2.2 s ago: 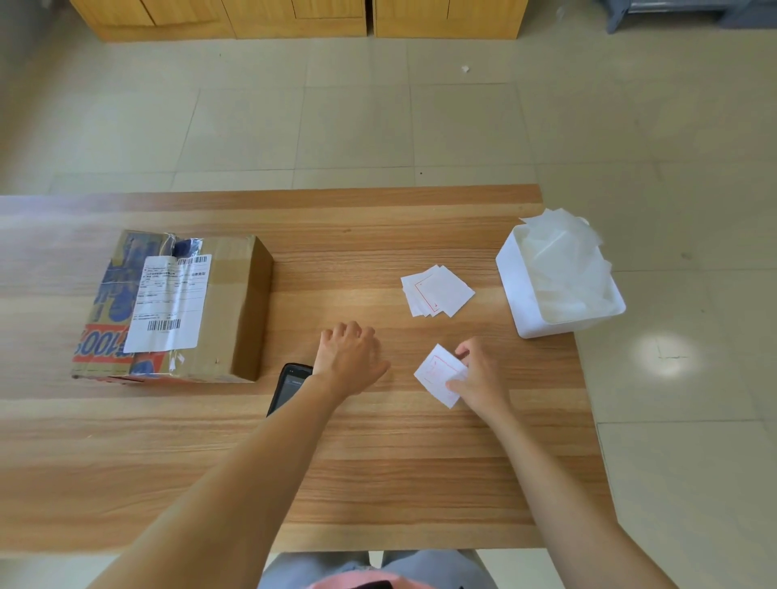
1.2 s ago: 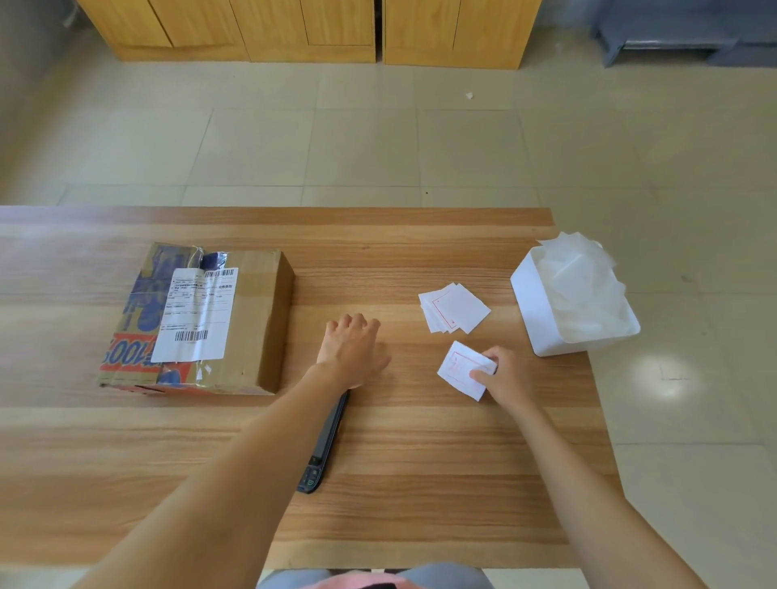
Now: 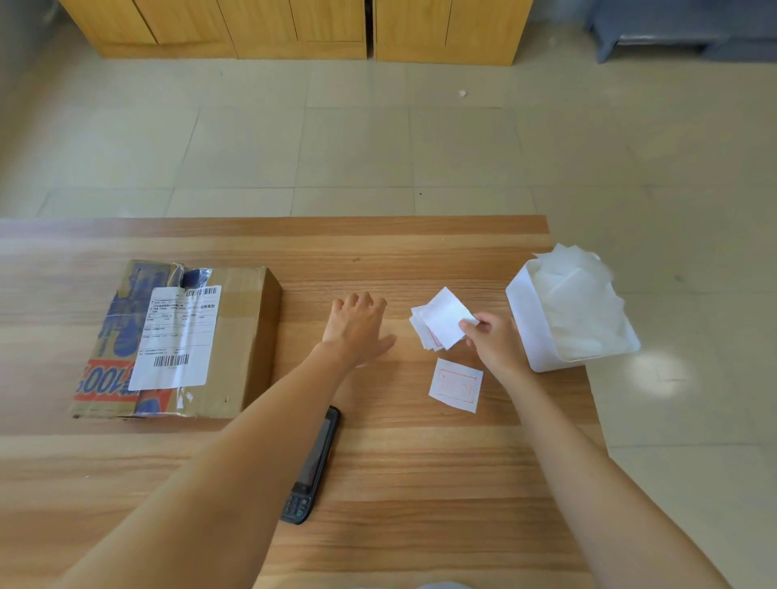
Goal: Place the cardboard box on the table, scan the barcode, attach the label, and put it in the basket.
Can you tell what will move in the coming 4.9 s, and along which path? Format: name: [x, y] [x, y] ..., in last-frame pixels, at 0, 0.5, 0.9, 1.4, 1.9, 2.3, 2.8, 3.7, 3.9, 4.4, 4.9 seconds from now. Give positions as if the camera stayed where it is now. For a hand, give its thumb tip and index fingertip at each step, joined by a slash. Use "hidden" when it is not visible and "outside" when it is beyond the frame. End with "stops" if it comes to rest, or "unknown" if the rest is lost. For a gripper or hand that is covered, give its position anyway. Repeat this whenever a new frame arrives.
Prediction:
label backing sheet with red-printed labels: [446, 317] [403, 314] [380, 304] [372, 308] [363, 337] [360, 353] [375, 337] [370, 341] [368, 333] [372, 332] [370, 358]
left hand: [397, 330]/[381, 298] [378, 304]/[369, 317] [356, 297]/[351, 291] [374, 335]/[377, 266] [355, 317]/[365, 302] [363, 322]/[367, 317] [374, 303]/[370, 297] [352, 335]/[364, 298] [354, 319]/[366, 299] [348, 301]/[323, 251] [366, 315]/[370, 299]
right hand: [465, 324]/[468, 338] [418, 311]/[421, 326] [381, 326]/[380, 336] [376, 324]/[379, 343] [387, 314]/[382, 311] [377, 330]/[374, 331] [377, 326]/[391, 331] [406, 298]/[403, 301] [390, 309]/[398, 303] [387, 320]/[384, 319] [380, 319]/[374, 319]

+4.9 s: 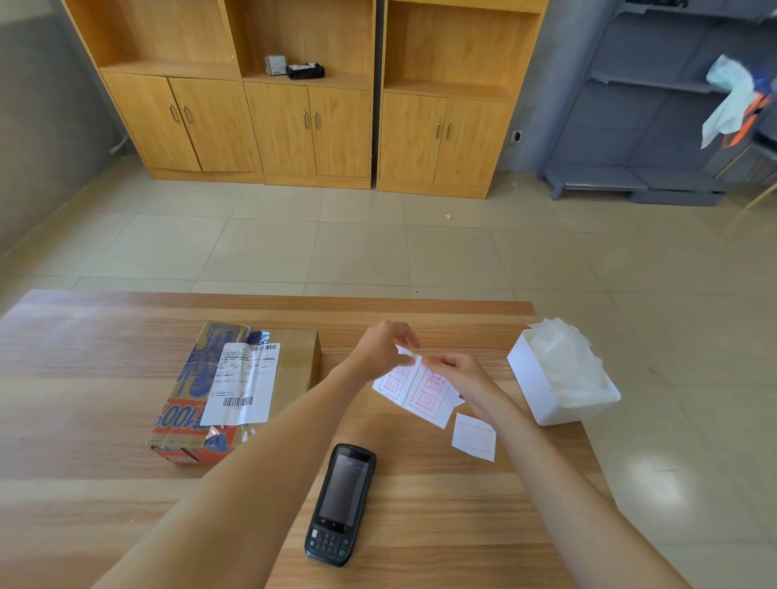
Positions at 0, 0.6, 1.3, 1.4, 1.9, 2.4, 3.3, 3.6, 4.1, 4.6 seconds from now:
label backing sheet with red-printed labels: [418, 389] [426, 389] [427, 391] [427, 390] [428, 389] [430, 386] [445, 379] [457, 382] [489, 415] [486, 423]
white sticker with red characters: hidden hidden [411, 365] [412, 363] [412, 355] [405, 354] [395, 348] [397, 349] [395, 358] [409, 350]
left hand: [410, 359]/[413, 347] [416, 355]/[415, 353] [408, 355]/[409, 351] [405, 354]/[407, 352] [392, 350]/[396, 351] [379, 347]/[386, 348] [365, 341]/[373, 342] [365, 341]/[374, 342] [386, 342]/[385, 348] [397, 330]/[392, 334]
right hand: [424, 359]/[418, 361] [423, 354]/[415, 361] [429, 360]/[424, 364] [431, 360]/[425, 365] [434, 362]/[429, 367] [441, 362]/[435, 368] [465, 363]/[459, 369] [479, 365]/[476, 370] [502, 395]/[500, 397] [483, 383]/[490, 374]

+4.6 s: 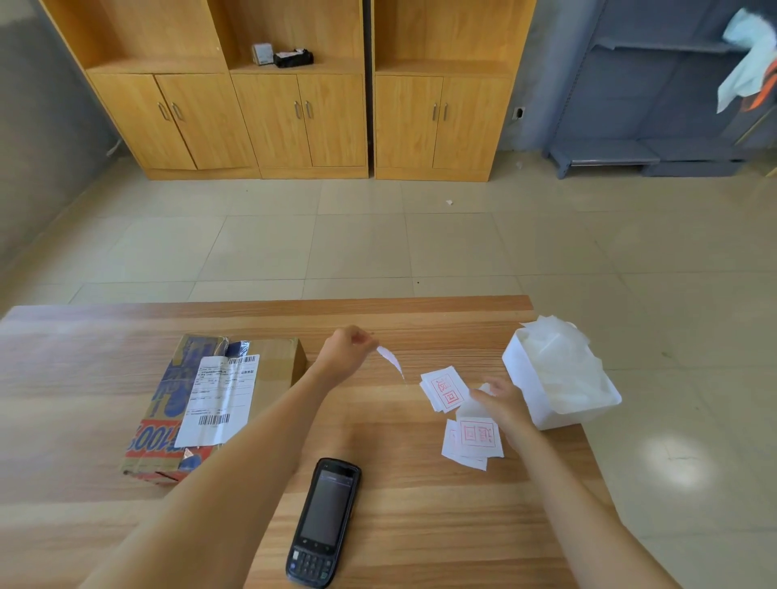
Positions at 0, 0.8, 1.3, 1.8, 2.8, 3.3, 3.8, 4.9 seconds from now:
white sticker with red characters: [390, 359] [299, 385] [261, 432] [255, 436] [258, 438] stops
left hand: [376, 339]/[372, 342] [264, 399]/[265, 376] [227, 439]/[223, 409] [220, 439]/[205, 421] [230, 436]/[215, 417] [237, 432]/[216, 403] [229, 466]/[246, 434] [174, 408]/[137, 402]
right hand: [471, 390]/[480, 378] [319, 391]/[320, 402] [278, 428]/[280, 423] [270, 428]/[277, 421] [276, 428]/[276, 425] [273, 428]/[296, 413] [241, 447]/[260, 429] [259, 400]/[305, 388]

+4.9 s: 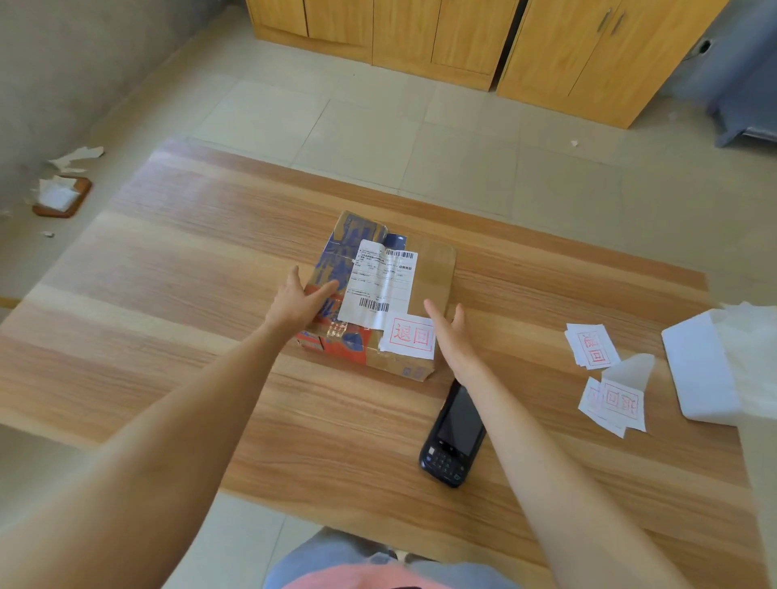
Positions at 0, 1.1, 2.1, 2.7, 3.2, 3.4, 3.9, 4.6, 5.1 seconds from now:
cardboard box with blue and red print: [379, 295] [343, 249] outside outside outside outside outside outside outside
white sticker with red characters: [410, 335] [409, 287] outside outside outside outside outside outside outside
left hand: [337, 283]/[295, 267] [291, 258]/[272, 270] outside outside outside outside outside outside outside
right hand: [423, 300]/[455, 303] [395, 246]/[407, 232] outside outside outside outside outside outside outside

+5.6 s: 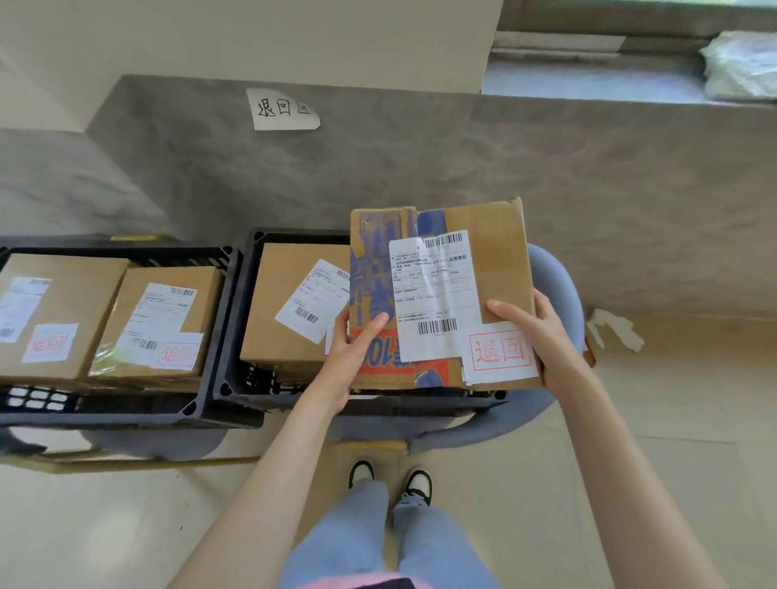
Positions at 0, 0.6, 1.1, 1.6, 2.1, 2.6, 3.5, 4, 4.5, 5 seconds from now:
cardboard box with blue and red print: [443, 298] [435, 286] [460, 321] [462, 315] [460, 304] [425, 289] [426, 291] [430, 292] [416, 281] [421, 278]
left hand: [386, 315]/[367, 306] [406, 263]/[357, 161] [423, 336]/[441, 265] [431, 325]/[461, 261] [410, 263]/[472, 242] [404, 231]/[453, 229] [407, 248]/[459, 237] [414, 251]/[462, 238] [401, 235]/[443, 227] [392, 226]/[446, 217]
right hand: [485, 306]/[506, 286] [453, 325]/[483, 233] [469, 359]/[475, 275] [471, 352]/[494, 279] [440, 330]/[497, 275] [399, 300]/[459, 257] [401, 302]/[460, 270] [405, 300]/[466, 269] [391, 290]/[449, 257] [389, 288]/[451, 254]

